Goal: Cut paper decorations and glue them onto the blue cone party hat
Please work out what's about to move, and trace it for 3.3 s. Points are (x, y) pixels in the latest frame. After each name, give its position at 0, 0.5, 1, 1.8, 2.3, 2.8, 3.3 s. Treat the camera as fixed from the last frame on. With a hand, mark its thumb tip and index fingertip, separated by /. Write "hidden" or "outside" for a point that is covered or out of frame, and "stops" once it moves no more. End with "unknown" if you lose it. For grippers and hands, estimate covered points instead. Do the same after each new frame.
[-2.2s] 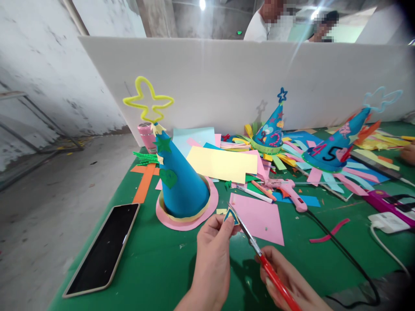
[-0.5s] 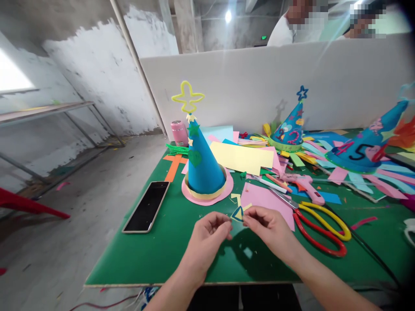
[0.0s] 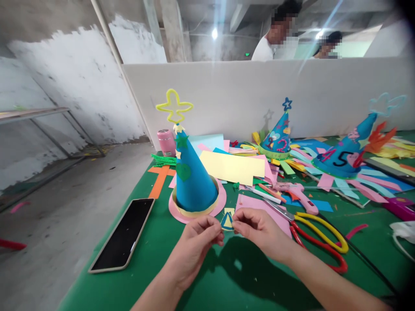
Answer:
small blue and yellow paper triangle: (228, 222) (229, 208) (225, 218) (226, 219) (224, 217) (224, 215) (236, 212)
pink hot glue gun: (295, 193) (295, 193) (295, 193) (295, 193) (303, 186) (308, 183) (269, 183)
left hand: (222, 224)/(221, 232) (223, 206)/(223, 213) (223, 215)/(222, 221) (223, 216)/(222, 224) (222, 216)/(220, 222) (221, 215)/(219, 222) (231, 211)/(232, 216)
right hand: (233, 224)/(235, 231) (235, 210)/(238, 217) (230, 217)/(233, 226) (302, 195)/(306, 191) (308, 196)/(310, 196) (310, 187)/(309, 194) (276, 195)/(271, 191)

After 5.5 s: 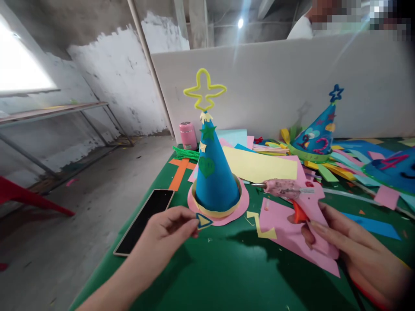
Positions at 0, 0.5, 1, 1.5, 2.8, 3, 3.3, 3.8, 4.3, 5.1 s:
small blue and yellow paper triangle: (204, 221) (229, 216) (226, 217) (223, 213) stops
pink hot glue gun: (300, 197) (293, 185) (280, 189) (274, 190) (252, 196) (251, 196) (252, 194) (257, 197) (249, 195) (255, 195)
left hand: (199, 222)/(201, 227) (223, 218)/(227, 223) (220, 221)/(225, 222) (219, 217)/(222, 221) (217, 218)/(221, 224) stops
right hand: (312, 219)/(306, 206) (291, 208)/(289, 189) (278, 207)/(271, 190) (271, 212)/(264, 194) (255, 214)/(250, 203) (256, 216)/(251, 206) (255, 215)/(250, 201) (261, 218)/(254, 206) (252, 215)/(245, 200) (257, 214)/(252, 205)

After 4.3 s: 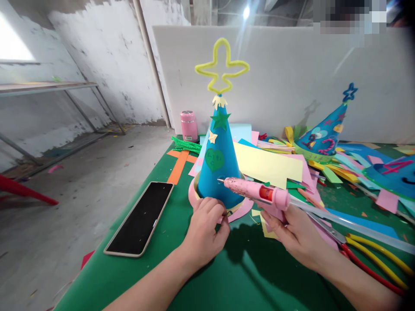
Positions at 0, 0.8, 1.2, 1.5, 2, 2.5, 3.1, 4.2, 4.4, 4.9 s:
pink hot glue gun: (259, 194) (267, 193) (263, 193) (268, 193) (259, 197) (264, 196) (268, 194) (279, 184) (308, 172) (352, 197)
left hand: (223, 218)/(227, 225) (224, 217)/(227, 224) (223, 217)/(227, 225) (223, 217)/(227, 224) (223, 217)/(228, 224) (223, 216)/(228, 223) (223, 216)/(228, 223) (224, 216)/(228, 223) (225, 216)/(229, 223) (225, 209)/(224, 218)
right hand: (265, 215)/(257, 198) (270, 214)/(263, 204) (266, 216)/(259, 203) (272, 217)/(267, 209) (266, 218)/(259, 207) (272, 219)/(265, 210) (275, 217)/(268, 204) (278, 209)/(273, 200) (304, 199)/(303, 196) (357, 212)/(360, 211)

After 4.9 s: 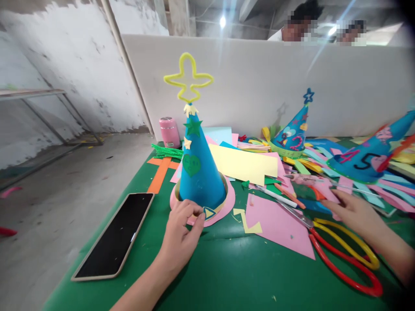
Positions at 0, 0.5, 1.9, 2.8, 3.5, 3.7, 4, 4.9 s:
small blue and yellow paper triangle: (209, 213) (211, 213) (201, 185) (208, 181) stops
pink hot glue gun: (318, 187) (316, 194) stops
left hand: (204, 213)/(203, 223) (204, 213)/(206, 220) (191, 179)/(180, 161) (209, 193)/(184, 163) (208, 193)/(185, 162) (207, 193)/(186, 162) (208, 192)/(185, 163) (202, 185)/(187, 163)
right hand: (321, 200)/(324, 199) (321, 203)/(327, 201) (209, 188)/(210, 194) (215, 185)/(215, 189) (214, 183)/(220, 185) (212, 181)/(225, 163) (208, 180)/(220, 156) (211, 174)/(217, 156)

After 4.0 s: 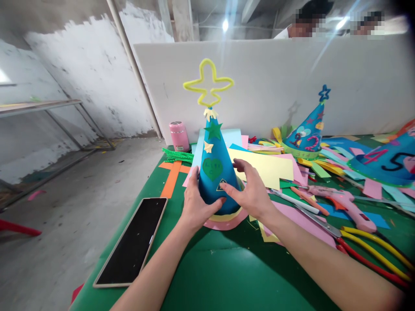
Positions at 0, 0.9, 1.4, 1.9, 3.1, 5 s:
small blue and yellow paper triangle: (221, 186) (223, 185) (223, 186) (223, 186) (223, 186) (211, 193)
blue cone party hat with pink brim and yellow topper: (217, 174) (217, 175) (218, 175) (218, 175) (218, 175) (222, 184)
left hand: (222, 197)/(198, 167) (216, 190)/(200, 167) (216, 190)/(200, 168) (191, 186)/(187, 172) (190, 188)/(186, 178) (190, 184)/(202, 176)
right hand: (223, 184)/(235, 159) (227, 179)/(232, 159) (228, 189)/(231, 162) (264, 173)/(259, 170) (274, 199)/(271, 187) (246, 224)/(249, 192)

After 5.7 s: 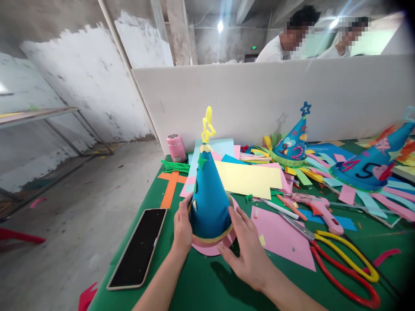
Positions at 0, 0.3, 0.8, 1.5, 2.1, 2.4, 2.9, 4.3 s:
left hand: (181, 203)/(193, 193) (182, 195)/(198, 191) (177, 217)/(185, 210) (283, 290)/(276, 250) (279, 286)/(268, 250) (279, 285)/(267, 250) (273, 282)/(268, 248) (274, 279)/(269, 244)
right hand: (223, 246)/(230, 210) (222, 265)/(226, 220) (283, 233)/(284, 218) (310, 238)/(309, 225) (263, 221)/(264, 210) (263, 221)/(268, 216) (268, 209)/(261, 200) (268, 173)/(268, 168)

